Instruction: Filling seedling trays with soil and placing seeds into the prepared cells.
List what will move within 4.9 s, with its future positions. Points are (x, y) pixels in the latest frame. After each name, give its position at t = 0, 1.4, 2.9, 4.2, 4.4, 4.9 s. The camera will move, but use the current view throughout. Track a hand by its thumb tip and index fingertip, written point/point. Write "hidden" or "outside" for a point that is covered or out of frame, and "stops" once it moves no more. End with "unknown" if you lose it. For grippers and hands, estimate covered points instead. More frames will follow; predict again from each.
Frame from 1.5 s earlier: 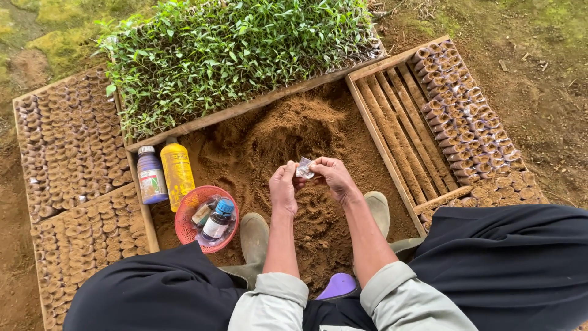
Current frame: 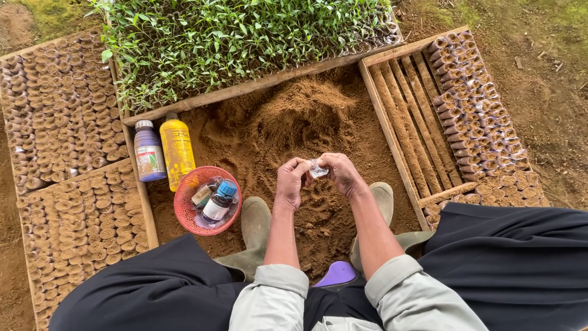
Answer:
small clear plastic seedling bag: (317, 169) (306, 161) (299, 170) (301, 167) (299, 169) (294, 172)
left hand: (310, 161)/(309, 164) (294, 159)/(297, 161) (292, 165)/(295, 168) (293, 162)/(297, 162) (292, 164)/(296, 165) (286, 167)/(289, 168)
right hand: (316, 160)/(317, 163) (312, 160)/(310, 157) (304, 169)/(302, 164) (294, 171)/(302, 163) (294, 169)/(303, 160) (302, 161)/(307, 157)

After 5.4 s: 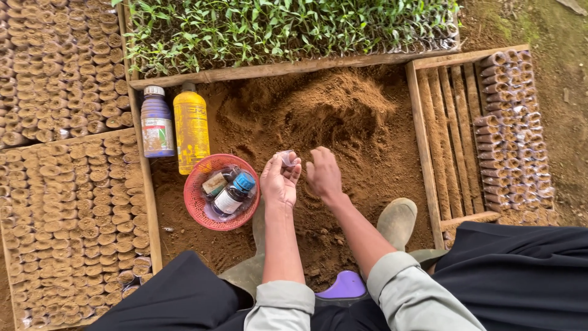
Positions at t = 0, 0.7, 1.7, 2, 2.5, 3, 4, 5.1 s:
small clear plastic seedling bag: (288, 160) (293, 162) (309, 165) (311, 165) (313, 167) (314, 168) (318, 169) (323, 165)
left hand: (274, 154)/(280, 156) (282, 156)/(287, 158) (299, 157)/(302, 159) (301, 157)/(304, 161) (304, 159)/(306, 163) (305, 160)/(308, 163) (308, 160)/(316, 162) (313, 157)/(321, 155)
right hand: (310, 162)/(310, 150) (307, 183)/(305, 178) (323, 160)/(321, 158) (324, 164)/(318, 159) (326, 171)/(316, 164) (323, 173)/(311, 167) (320, 171)/(322, 171) (323, 162)/(329, 166)

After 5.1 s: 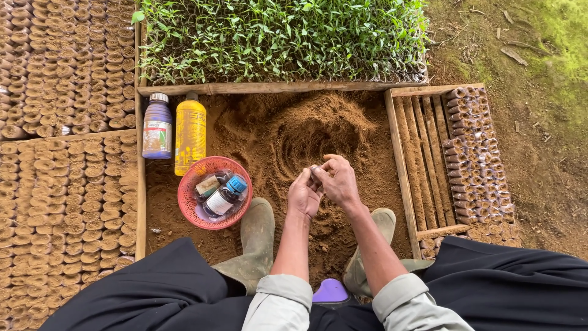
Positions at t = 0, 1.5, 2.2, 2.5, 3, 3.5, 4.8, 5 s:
small clear plastic seedling bag: (314, 175) (270, 168) (287, 172) (294, 173) (298, 173) (296, 173) (283, 174) (277, 171)
left hand: (306, 168)/(313, 166) (259, 164)/(267, 162) (275, 167)/(284, 165) (281, 166)/(291, 165) (286, 166)/(294, 166) (287, 166)/(294, 166) (269, 168)/(282, 164) (263, 167)/(276, 163)
right hand: (315, 171)/(320, 175) (282, 181)/(276, 165) (316, 187)/(315, 183) (319, 166)/(318, 165) (307, 166)/(302, 162) (308, 172)/(295, 169) (322, 179)/(320, 166) (314, 202)/(329, 187)

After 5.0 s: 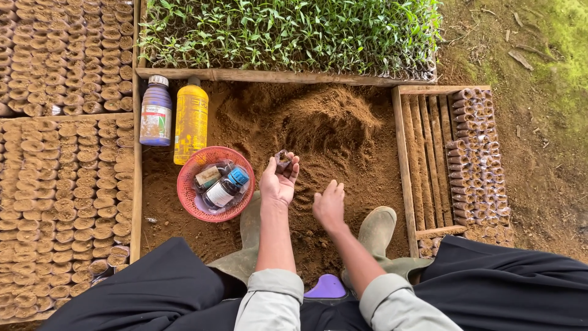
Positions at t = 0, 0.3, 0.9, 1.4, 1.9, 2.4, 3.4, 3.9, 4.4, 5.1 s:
small clear plastic seedling bag: (283, 162) (285, 163) (283, 162) (282, 161) (286, 162) (292, 163) (298, 165) stops
left hand: (270, 157)/(283, 154) (270, 158)/(284, 155) (270, 157)/(283, 155) (270, 156)/(282, 153) (274, 157)/(286, 156) (280, 155)/(291, 155) (286, 157)/(296, 156) stops
right hand: (318, 195)/(334, 181) (297, 201)/(305, 178) (294, 173)/(289, 154) (296, 187)/(289, 168) (319, 186)/(312, 188) (316, 157)/(312, 154) (309, 163)/(295, 160) (294, 163)/(301, 153) (306, 157)/(313, 149) (302, 161)/(306, 153)

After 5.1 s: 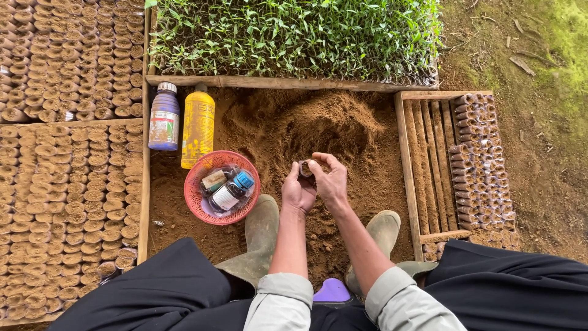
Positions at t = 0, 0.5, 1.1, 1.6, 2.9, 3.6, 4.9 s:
small clear plastic seedling bag: (306, 169) (304, 169) (308, 170) (296, 167) (300, 166) (300, 165) (355, 187)
left hand: (292, 161)/(305, 161) (292, 160)/(308, 158) (295, 159)/(313, 159) (282, 159)/(298, 159) (286, 158)/(299, 158) (287, 158)/(299, 158) (352, 169)/(356, 178)
right hand: (309, 163)/(312, 155) (306, 169)/(310, 156) (307, 167)/(314, 157) (328, 183)/(335, 174) (309, 162)/(302, 157) (301, 161)/(306, 154) (362, 176)/(361, 180)

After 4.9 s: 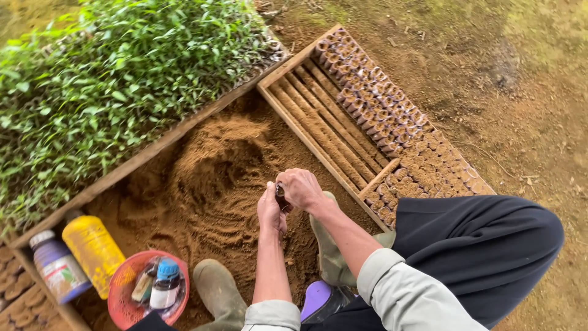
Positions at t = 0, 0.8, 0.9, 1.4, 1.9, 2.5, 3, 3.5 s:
small clear plastic seedling bag: (281, 196) (337, 103) (335, 105) (336, 104) (339, 93) stops
left hand: (268, 183)/(279, 186) (327, 135)/(325, 134) (326, 133)/(323, 132) (310, 144)/(309, 143) (268, 185)/(273, 183) (225, 231)/(226, 226) (183, 248)/(185, 243) (195, 239)/(195, 235)
right hand: (280, 183)/(283, 186) (341, 98)/(338, 98) (338, 99)/(336, 99) (341, 97)/(341, 98) (302, 117)/(300, 117) (251, 207)/(252, 197) (259, 287)/(233, 273) (224, 221)/(209, 206)

